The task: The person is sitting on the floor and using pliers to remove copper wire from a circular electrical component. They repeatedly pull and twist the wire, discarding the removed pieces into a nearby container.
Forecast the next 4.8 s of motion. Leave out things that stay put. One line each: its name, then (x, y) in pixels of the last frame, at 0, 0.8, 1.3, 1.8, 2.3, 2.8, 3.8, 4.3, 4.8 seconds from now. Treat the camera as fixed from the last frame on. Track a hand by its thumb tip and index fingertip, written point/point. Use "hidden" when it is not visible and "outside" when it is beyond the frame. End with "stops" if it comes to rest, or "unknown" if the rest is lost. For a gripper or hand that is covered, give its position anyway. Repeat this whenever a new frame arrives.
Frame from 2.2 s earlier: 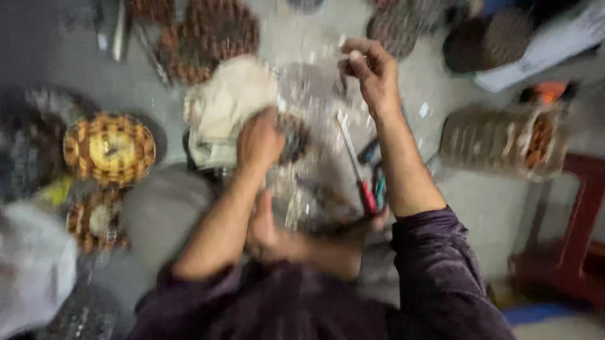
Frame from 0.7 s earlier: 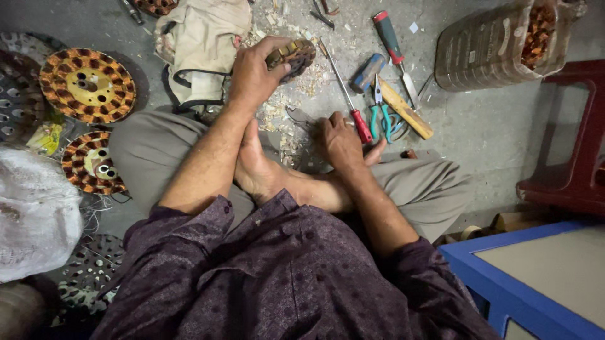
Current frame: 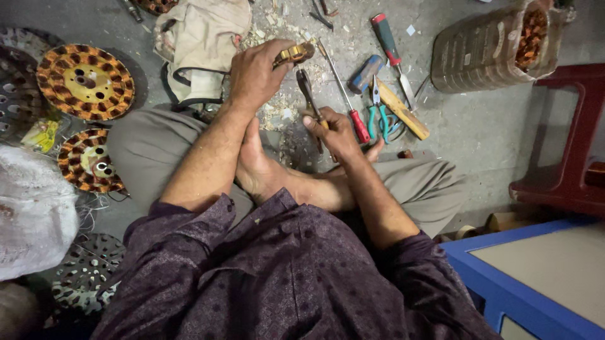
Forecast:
yellow-handled cutting pliers: (311, 102) (312, 96) (310, 96) (306, 94) (314, 90) (312, 95) (306, 94) (313, 89) (309, 96)
left hand: (290, 64)/(290, 43) (297, 68)/(302, 48) (293, 69)/(300, 52) (288, 73)/(291, 49) (292, 66)/(293, 45) (292, 68)/(300, 46) (283, 71)/(291, 45) (291, 64)/(293, 44) (294, 67)/(287, 16)
right hand: (302, 119)/(304, 117) (309, 113)/(307, 102) (291, 111)/(301, 117) (288, 99)/(303, 108) (307, 105)/(306, 100) (307, 114)/(307, 99) (290, 101)/(305, 110) (303, 106)/(306, 104) (307, 117)/(304, 103)

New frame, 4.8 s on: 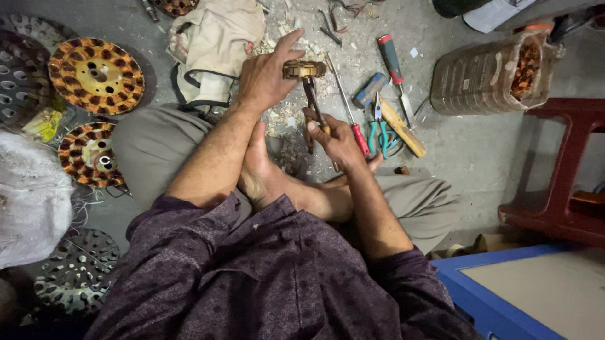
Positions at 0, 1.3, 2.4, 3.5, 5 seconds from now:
left hand: (300, 77)/(298, 29) (295, 79)/(302, 59) (297, 74)/(306, 55) (300, 76)/(304, 54) (300, 80)/(306, 59)
right hand: (309, 127)/(307, 113) (292, 108)/(306, 116) (309, 122)/(308, 108) (301, 101)/(315, 108) (299, 112)/(307, 119)

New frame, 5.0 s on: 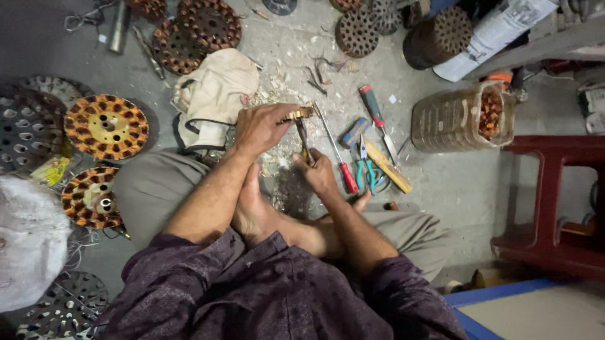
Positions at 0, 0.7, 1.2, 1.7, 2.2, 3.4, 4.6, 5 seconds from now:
right hand: (292, 152)/(300, 159) (301, 149)/(302, 155) (306, 163)/(306, 147) (297, 153)/(313, 143) (293, 149)/(307, 158) (308, 161)/(307, 148) (292, 158)/(310, 145) (288, 148)/(300, 153)

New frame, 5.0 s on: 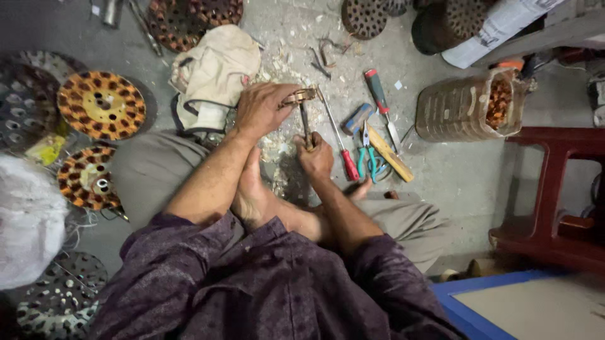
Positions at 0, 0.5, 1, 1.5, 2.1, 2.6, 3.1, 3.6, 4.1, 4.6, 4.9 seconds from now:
small round stator with copper coils: (297, 96) (296, 94) (299, 95) (299, 97) (297, 101) (320, 100) (306, 98) (306, 95) (308, 92) (298, 89) (298, 94)
yellow-handled cutting pliers: (307, 130) (312, 125) (311, 128) (309, 131) (308, 136) (330, 144) (323, 148) (322, 147) (321, 141) (315, 138) (316, 137)
left hand: (292, 106)/(298, 86) (292, 102)/(296, 82) (296, 103)/(300, 86) (292, 107)/(301, 88) (296, 113)/(292, 83) (285, 115)/(307, 72) (292, 96)/(303, 76) (279, 78)/(302, 75) (270, 71)/(303, 73) (274, 78)/(292, 75) (275, 80)/(291, 79)
right hand: (288, 133)/(301, 139) (301, 134)/(305, 142) (305, 146)/(304, 132) (295, 143)/(309, 133) (295, 151)/(305, 145) (309, 151)/(325, 138) (312, 145)/(324, 139) (312, 145)/(321, 139) (310, 143)/(323, 146) (305, 149)/(310, 130) (309, 156)/(306, 140)

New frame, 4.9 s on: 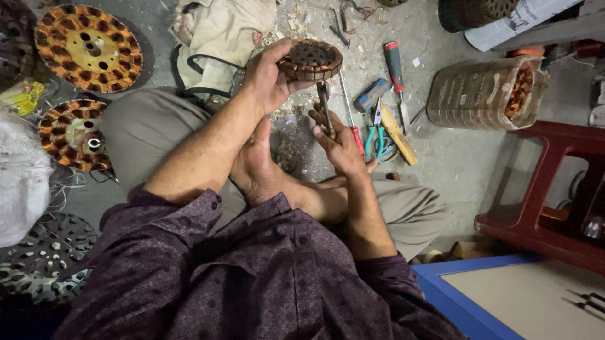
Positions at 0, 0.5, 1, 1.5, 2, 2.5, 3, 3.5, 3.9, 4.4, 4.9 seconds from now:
small round stator with copper coils: (309, 60) (309, 58) (311, 57) (309, 49) (294, 34) (289, 32) (298, 40) (306, 47) (308, 48) (315, 60) (316, 57)
yellow-handled cutting pliers: (325, 110) (328, 113) (317, 122) (317, 129) stops
teal-handled needle-nose pliers: (376, 129) (376, 129) (376, 129) (376, 129) (375, 126) (375, 130) (373, 130) (345, 124) (346, 127) (341, 130) (333, 136)
left hand: (286, 41)/(303, 41) (280, 33)/(309, 40) (278, 30)/(291, 20) (287, 45)/(291, 20) (273, 30)/(288, 30) (267, 27)/(289, 28) (292, 46)/(293, 23) (306, 61)/(286, 14) (308, 61)/(289, 13) (315, 74)/(304, 22) (312, 72)/(300, 22)
right hand: (314, 130)/(312, 112) (319, 130)/(318, 121) (312, 136)/(319, 130) (353, 132)/(361, 129) (357, 141)/(374, 136) (361, 123)/(371, 133) (365, 132)/(352, 133) (330, 131)/(336, 143) (334, 134)/(339, 146) (329, 133)/(334, 153) (337, 146)/(321, 158)

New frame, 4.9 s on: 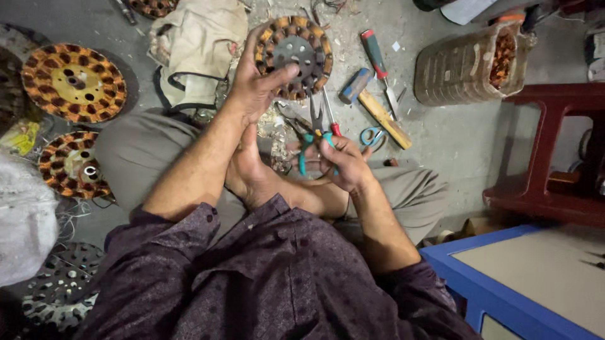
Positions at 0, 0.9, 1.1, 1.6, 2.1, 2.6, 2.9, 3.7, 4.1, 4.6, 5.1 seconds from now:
small round stator with copper coils: (293, 58) (294, 56) (296, 58) (286, 58) (290, 57) (305, 69) (292, 55) (292, 51) (294, 53) (289, 59) (284, 53)
teal-handled needle-nose pliers: (317, 132) (311, 135) (307, 133) (317, 139) (318, 127) (314, 145) (306, 146) (308, 133) (302, 130) (314, 137) (312, 133)
left hand: (292, 73)/(274, 27) (293, 72)/(275, 24) (296, 72)/(279, 24) (288, 68)/(280, 42) (294, 68)/(278, 36) (302, 79)/(292, 41) (292, 68)/(281, 38) (292, 65)/(285, 35) (294, 66)/(282, 32) (292, 67)/(285, 46) (290, 63)/(277, 40)
right hand: (328, 141)/(315, 156) (333, 127)/(325, 160) (322, 133)/(315, 163) (328, 147)/(317, 165) (314, 137)/(318, 151) (331, 143)/(324, 171) (316, 155)/(303, 162) (329, 132)/(311, 151) (318, 132)/(305, 159) (328, 143)/(316, 162) (309, 140)/(303, 144)

